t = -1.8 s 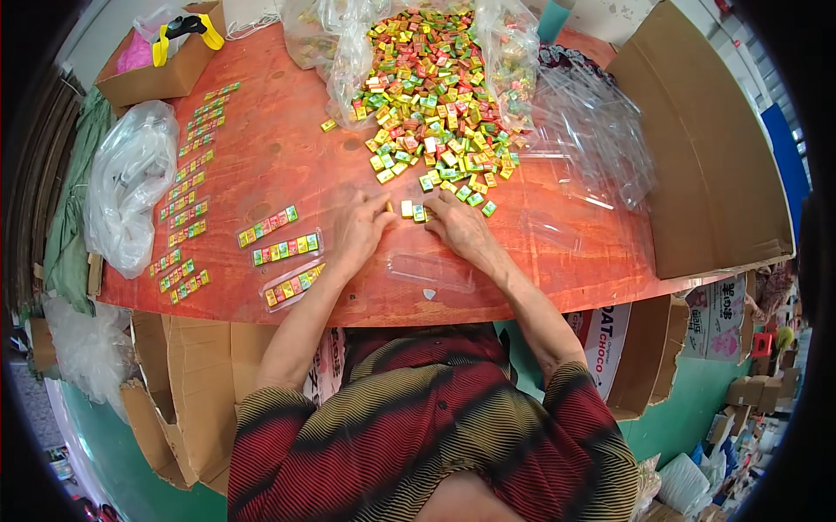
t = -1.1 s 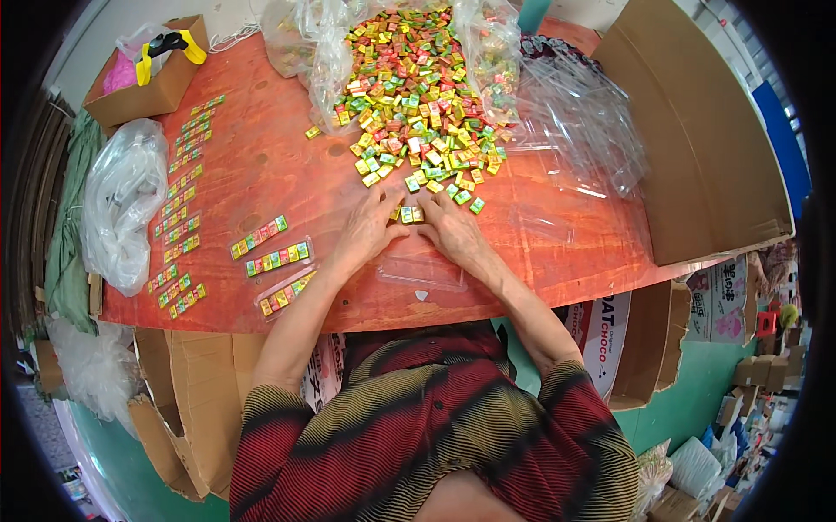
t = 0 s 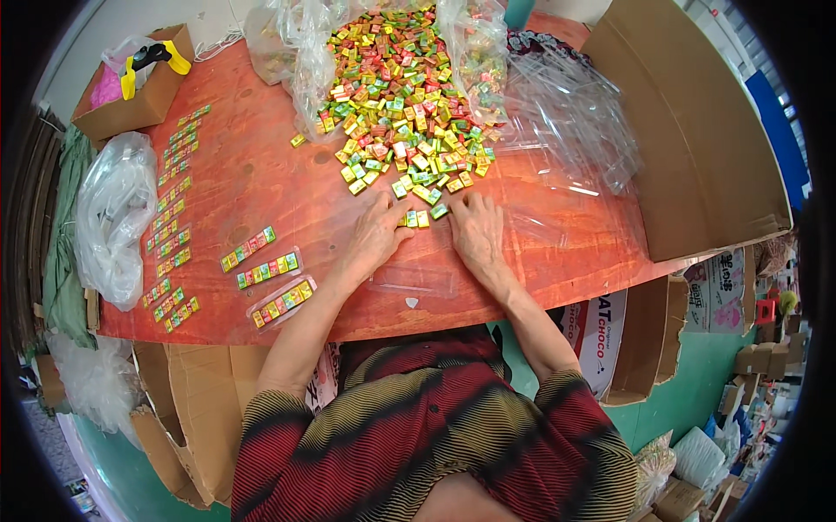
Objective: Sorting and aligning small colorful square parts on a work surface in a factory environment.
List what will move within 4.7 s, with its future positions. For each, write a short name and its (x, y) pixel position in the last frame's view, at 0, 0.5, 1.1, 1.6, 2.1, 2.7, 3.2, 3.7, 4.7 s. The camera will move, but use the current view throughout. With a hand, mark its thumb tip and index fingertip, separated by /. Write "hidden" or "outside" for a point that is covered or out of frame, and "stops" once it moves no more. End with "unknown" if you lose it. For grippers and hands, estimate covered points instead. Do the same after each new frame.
green wrapped square piece: (439, 210) (435, 219) (436, 220) (436, 220) (429, 220) (421, 218) (421, 218) hidden hidden
left hand: (414, 236)/(415, 206) (422, 233)/(421, 215) (419, 232)/(420, 214) (420, 233)/(421, 213) (417, 234)/(418, 214) (404, 232)/(401, 201) (406, 230)/(404, 210) (387, 233)/(386, 213) (407, 236)/(409, 207)
right hand: (453, 216)/(460, 204) (443, 221)/(444, 207) (457, 222)/(454, 208) (470, 227)/(470, 205) (432, 233)/(428, 208) (423, 153)/(424, 150) (434, 154)/(435, 149) (405, 216)/(410, 207) (434, 236)/(423, 209)

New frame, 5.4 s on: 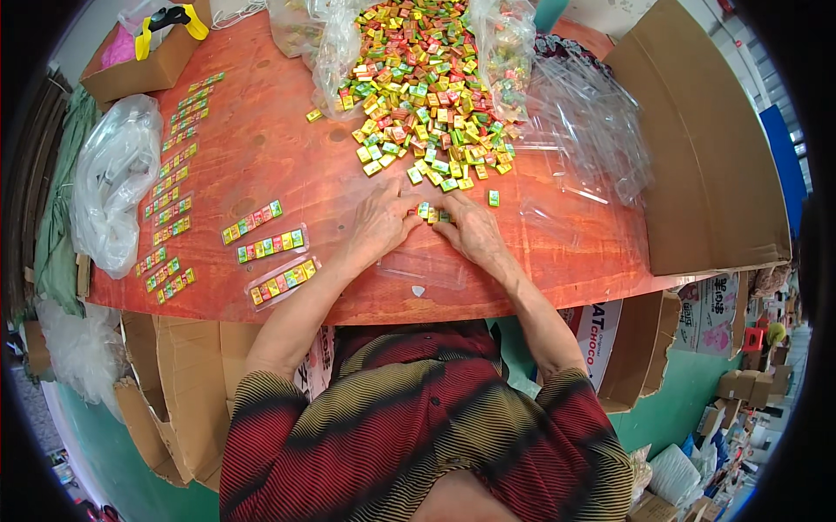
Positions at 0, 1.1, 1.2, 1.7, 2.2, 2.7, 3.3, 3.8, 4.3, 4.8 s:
yellow wrapped square piece: (432, 215) (433, 210) (433, 210) hidden hidden hidden (447, 231) (444, 217) stops
left hand: (420, 224)/(421, 204) (408, 226)/(417, 192) (411, 226)/(410, 191) (405, 225)/(392, 206) (407, 227)/(397, 203) (417, 228)/(415, 198) (413, 228)/(417, 197) stops
right hand: (440, 229)/(439, 204) (439, 230)/(432, 195) (440, 228)/(434, 195) (418, 203)/(404, 192) (421, 220)/(422, 209) (437, 234)/(440, 203) (457, 238)/(453, 200) (453, 230)/(453, 203) (454, 229)/(457, 205) (457, 233)/(449, 199)

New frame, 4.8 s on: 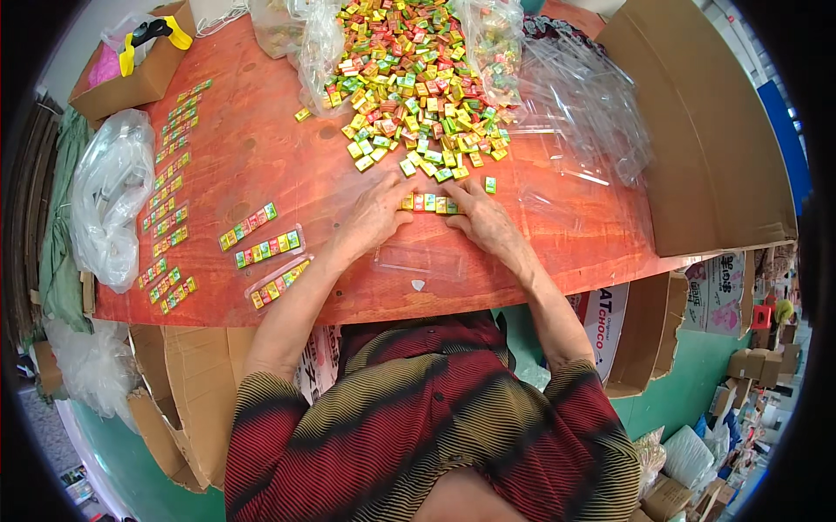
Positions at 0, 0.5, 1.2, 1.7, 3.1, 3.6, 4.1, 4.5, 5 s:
clear tray of colorful pieces: (248, 226) (248, 226) (248, 226) (248, 226) (248, 226) (248, 226) (248, 226) (248, 226) (249, 207)
clear tray of colorful pieces: (268, 249) (268, 249) (268, 249) (268, 249) (268, 249) (268, 249) (268, 249) (262, 250) (257, 225)
clear tray of colorful pieces: (281, 283) (281, 283) (281, 283) (281, 283) (281, 283) (281, 283) (281, 283) (264, 273) (260, 247)
clear plastic tray: (418, 262) (418, 262) (418, 262) (418, 262) (421, 260) (404, 269) (294, 297) (280, 293) (273, 267)
yellow wrapped square piece: (408, 202) (407, 200) (411, 201) hidden (407, 255) (384, 263) hidden hidden hidden
green wrapped square piece: (430, 202) (429, 202) (431, 201) (433, 202) (429, 259) (405, 263) hidden hidden hidden
yellow wrapped square piece: (440, 205) (440, 204) (440, 204) (441, 205) (440, 261) (416, 263) hidden hidden hidden
green wrapped square piece: (452, 206) (451, 204) hidden hidden hidden (427, 263) hidden hidden hidden
red wrapped square piece: (418, 202) (417, 200) (420, 201) hidden (418, 256) (394, 264) hidden hidden hidden
left hand: (410, 219)/(418, 189) (398, 214)/(406, 191) (415, 216)/(420, 189) (425, 212)/(432, 189) (426, 302)/(401, 250) (411, 302)/(389, 258) (338, 304)/(298, 274) (326, 283)/(282, 252) (317, 257)/(281, 219)
right hand: (455, 223)/(446, 189) (465, 218)/(450, 186) (448, 216)/(444, 194) (448, 214)/(442, 194) (426, 316)/(454, 261) (433, 288)/(434, 259) (340, 293)/(326, 278) (314, 251)/(293, 227) (298, 232)/(284, 207)

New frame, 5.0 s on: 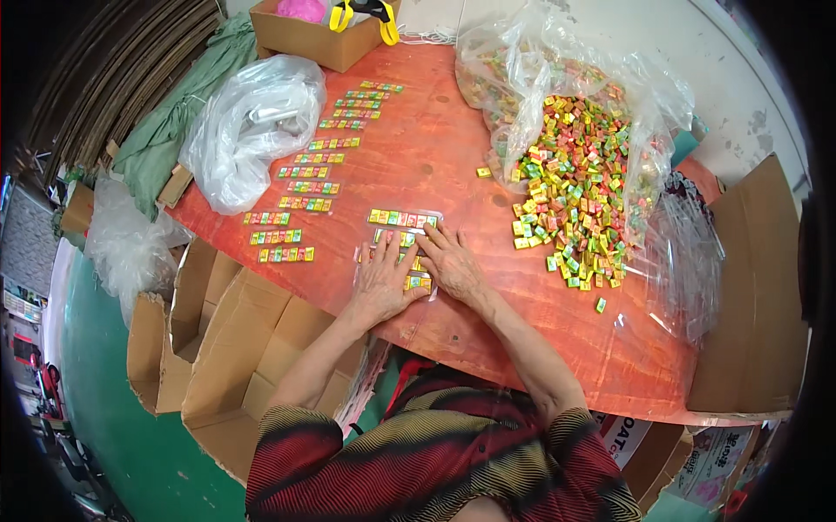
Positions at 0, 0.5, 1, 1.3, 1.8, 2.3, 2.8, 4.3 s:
clear tray of colorful pieces: (404, 219) (417, 147) (413, 100) (402, 89) (420, 93) stops
clear tray of colorful pieces: (402, 239) (423, 163) (415, 108) (405, 98) (424, 102) stops
clear tray of colorful pieces: (395, 258) (414, 177) (410, 117) (398, 108) (411, 113) stops
clear plastic tray: (395, 281) (411, 193) (407, 129) (394, 119) (408, 125) stops
clear plastic tray: (632, 340) (632, 340) (632, 340) (632, 340) (630, 326) (575, 327) (524, 338) (510, 351)
clear plastic tray: hidden hidden hidden hidden hidden (652, 283) (635, 316) (559, 338)
left hand: (430, 292)/(415, 244) (437, 205)/(430, 167) (414, 141)/(416, 116) (401, 126)/(401, 103) (559, 319)/(579, 304) (558, 344)/(570, 331) (518, 354)/(527, 343) (523, 361)/(540, 328)
right hand: (425, 263)/(422, 235) (484, 351)/(489, 321) (464, 369)/(469, 348) (459, 357)/(462, 337) (626, 304)/(638, 293) (634, 286)/(639, 281) (623, 320)/(624, 314) (629, 347)/(640, 335)

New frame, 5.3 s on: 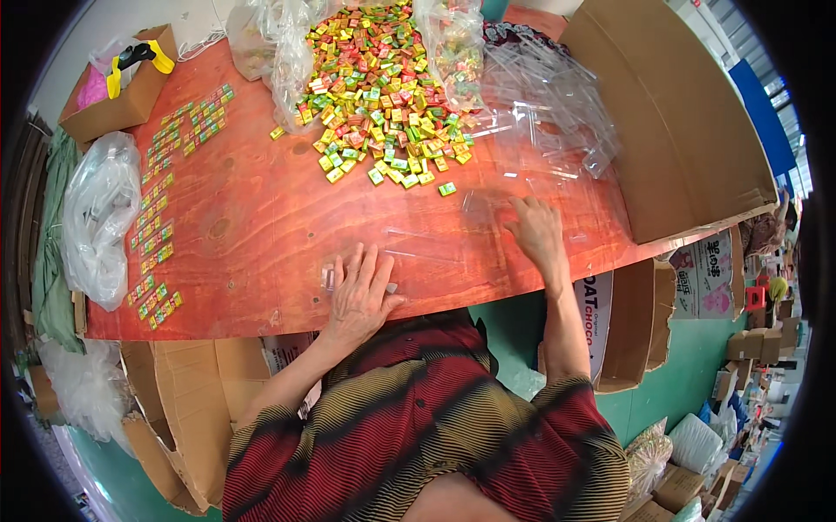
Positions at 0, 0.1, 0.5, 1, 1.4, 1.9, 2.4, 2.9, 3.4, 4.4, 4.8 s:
clear plastic tray: (362, 279) (362, 297) (366, 292) (367, 285) stops
handful of colorful wrapped pieces: hidden hidden hidden hidden hidden (371, 55) (355, 54) (375, 96) (369, 149) (358, 150) (358, 150)
left hand: (401, 301)/(389, 260) (400, 302)/(386, 260) (406, 292)/(389, 250) (353, 185)/(337, 155) (355, 109)/(340, 87) (349, 48)/(333, 45) (336, 43)/(340, 48) (370, 92)/(373, 90) (357, 189)/(354, 161) (352, 198)/(344, 175) (352, 216)/(349, 203)
right hand: (503, 228)/(510, 205) (489, 228)/(499, 200) (456, 255)/(463, 220) (384, 152)/(386, 115) (381, 92)/(390, 62) (368, 57)/(377, 45) (352, 60)/(354, 56) (384, 112)/(377, 100) (408, 178)/(397, 157) (383, 194)/(370, 180) (405, 196)/(394, 186)

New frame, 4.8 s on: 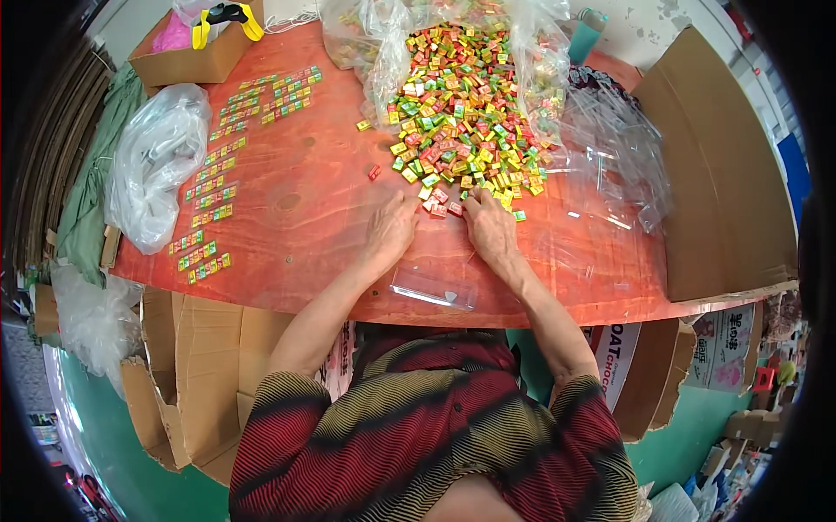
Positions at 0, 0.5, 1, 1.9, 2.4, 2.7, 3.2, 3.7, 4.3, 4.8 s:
red wrapped square piece: (374, 172) (374, 172) (374, 172) (367, 181) (375, 189) stops
red wrapped square piece: (439, 210) (431, 216) (423, 223) (368, 234) (398, 224) (397, 225) (397, 220) hidden hidden hidden
left hand: (418, 221)/(418, 208) (409, 226)/(404, 213) (424, 235)/(424, 218) (374, 241)/(372, 228) (399, 234)/(400, 219) (398, 234)/(398, 218) (398, 231)/(398, 215) (431, 239)/(427, 212) (443, 233)/(444, 209) (452, 229)/(453, 208)
right hand: (473, 213)/(465, 202) (422, 226)/(418, 218) (442, 218)/(438, 207) (370, 199)/(366, 191) (427, 200)/(424, 194) (428, 227)/(424, 219) (421, 195)/(422, 190) (469, 220)/(461, 206) (489, 269)/(495, 253) (474, 220)/(471, 210)

